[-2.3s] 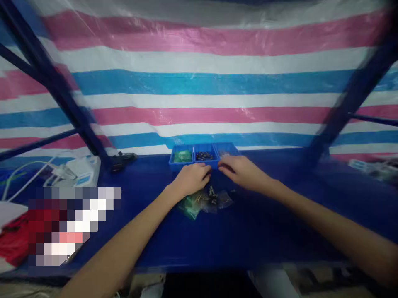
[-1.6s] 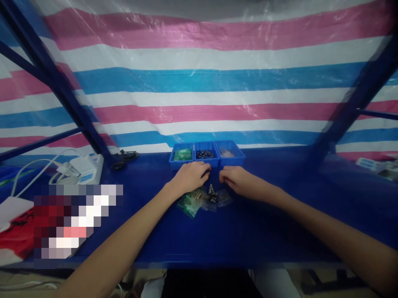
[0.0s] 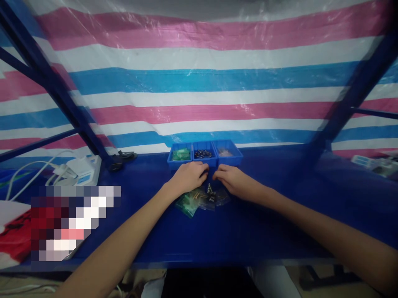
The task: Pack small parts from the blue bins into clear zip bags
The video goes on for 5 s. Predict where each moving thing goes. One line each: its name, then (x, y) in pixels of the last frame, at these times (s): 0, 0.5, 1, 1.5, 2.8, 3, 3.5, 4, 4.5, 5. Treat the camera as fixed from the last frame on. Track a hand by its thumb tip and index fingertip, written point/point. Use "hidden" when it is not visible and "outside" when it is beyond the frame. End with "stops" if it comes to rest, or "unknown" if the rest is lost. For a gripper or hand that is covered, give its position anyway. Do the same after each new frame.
left hand: (206, 173)/(206, 173) (207, 173)/(206, 173) (207, 174)/(206, 174) (208, 174)/(207, 175) (214, 172)/(218, 171) (214, 169)/(217, 169) (215, 166)/(218, 167) (215, 167)/(217, 162) (215, 166)/(218, 164) (218, 165)/(217, 169)
right hand: (220, 177)/(213, 182) (219, 178)/(215, 184) (220, 178)/(211, 180) (216, 179)/(212, 180) (216, 169)/(215, 177) (217, 169)/(217, 178) (214, 171)/(217, 179) (217, 170)/(217, 176) (219, 170)/(216, 174) (218, 170)/(220, 174)

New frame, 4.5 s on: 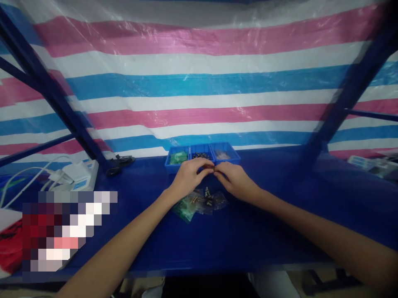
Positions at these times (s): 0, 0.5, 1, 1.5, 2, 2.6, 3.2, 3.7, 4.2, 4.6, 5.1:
small clear zip bag: hidden hidden hidden hidden hidden hidden (197, 192) (200, 190) (197, 176) (206, 168) (209, 170)
left hand: (212, 169)/(215, 167) (215, 169)/(214, 173) (216, 175)/(215, 174) (214, 176)/(209, 179) (213, 178)/(209, 180) (201, 169)/(202, 167) (195, 201)/(194, 187) (194, 188)/(199, 186) (197, 171)/(198, 176) (205, 170)/(211, 160) (207, 172)/(210, 169)
right hand: (216, 173)/(214, 177) (215, 173)/(217, 177) (215, 169)/(218, 173) (215, 170)/(222, 180) (213, 172)/(213, 173) (205, 148)/(203, 146) (209, 188)/(204, 187) (208, 192)/(200, 189) (208, 188)/(196, 181) (214, 173)/(209, 170) (214, 174)/(212, 170)

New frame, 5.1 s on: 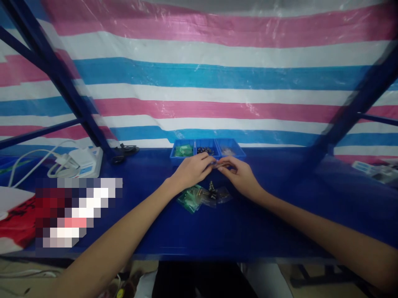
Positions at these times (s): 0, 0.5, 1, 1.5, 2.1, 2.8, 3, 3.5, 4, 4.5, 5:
left hand: (213, 166)/(216, 163) (214, 165)/(217, 159) (216, 167)/(218, 162) (217, 163)/(215, 167) (219, 163)/(214, 175) (216, 162)/(215, 167) (221, 167)/(222, 163) (213, 167)/(217, 166) (212, 173)/(213, 175) (217, 188)/(214, 181) (209, 182)/(210, 184)
right hand: (219, 168)/(218, 165) (220, 165)/(221, 169) (220, 163)/(219, 168) (222, 164)/(222, 162) (224, 162)/(222, 160) (219, 170)/(214, 158) (228, 160)/(219, 158) (236, 144)/(236, 137) (236, 151)/(235, 142) (223, 167)/(220, 165) (213, 186)/(213, 185)

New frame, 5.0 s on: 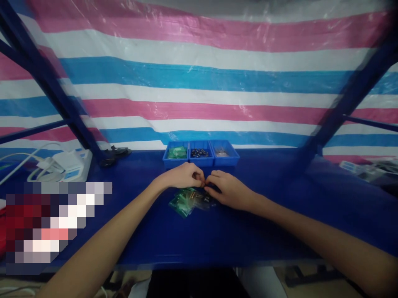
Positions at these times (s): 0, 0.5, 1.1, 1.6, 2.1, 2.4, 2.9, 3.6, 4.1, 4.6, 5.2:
small dark part: hidden (205, 180) (208, 167) (211, 166) (209, 165) hidden hidden hidden hidden hidden hidden
left hand: (202, 185)/(203, 187) (201, 180)/(203, 182) (207, 168)/(209, 166) (210, 170)/(209, 172) (206, 167)/(211, 164) (210, 169)/(209, 170) (209, 166)/(206, 171) (201, 179)/(195, 180) (195, 183)/(194, 183) (203, 181)/(199, 181) (202, 170)/(201, 171)
right hand: (206, 188)/(207, 188) (207, 184)/(207, 184) (213, 168)/(212, 174) (215, 166)/(212, 167) (212, 168)/(212, 172) (213, 166)/(213, 170) (212, 170)/(211, 172) (211, 170)/(209, 171) (209, 176)/(206, 179) (209, 178)/(205, 177) (210, 175)/(207, 176)

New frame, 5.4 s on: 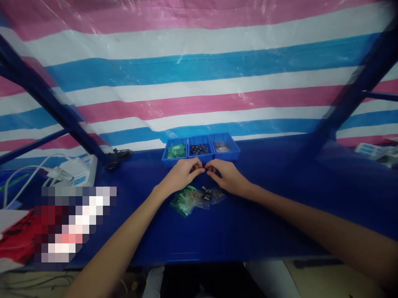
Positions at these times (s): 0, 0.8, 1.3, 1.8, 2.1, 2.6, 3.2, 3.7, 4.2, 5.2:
small dark part: (205, 169) (199, 196) (182, 205) hidden hidden hidden hidden hidden (206, 167) hidden
left hand: (205, 170)/(203, 171) (194, 202)/(200, 196) (176, 216)/(182, 207) (217, 152)/(221, 149) (199, 164)/(204, 161) (205, 171)/(205, 169) (205, 170)/(202, 170) (205, 169)/(205, 171) (204, 170)/(205, 166) (196, 165)/(197, 166)

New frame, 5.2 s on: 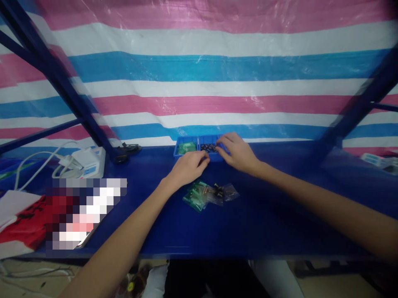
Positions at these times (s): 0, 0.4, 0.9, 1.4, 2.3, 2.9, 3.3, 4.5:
clear zip bag of brass parts: (206, 192) (206, 192) (205, 187) (200, 185) (201, 166) (216, 165) (222, 166) (222, 165)
left hand: (209, 160)/(209, 162) (212, 189)/(208, 183) (207, 197)/(205, 183) (200, 195)/(197, 180) (202, 163)/(200, 162) (219, 158)/(217, 163) (225, 175)/(224, 166) (220, 169)/(223, 162)
right hand: (217, 149)/(215, 147) (221, 178)/(218, 178) (214, 195)/(210, 184) (213, 200)/(203, 185) (215, 184)/(208, 171) (224, 165)/(224, 169) (224, 164)/(230, 172) (225, 161)/(225, 154)

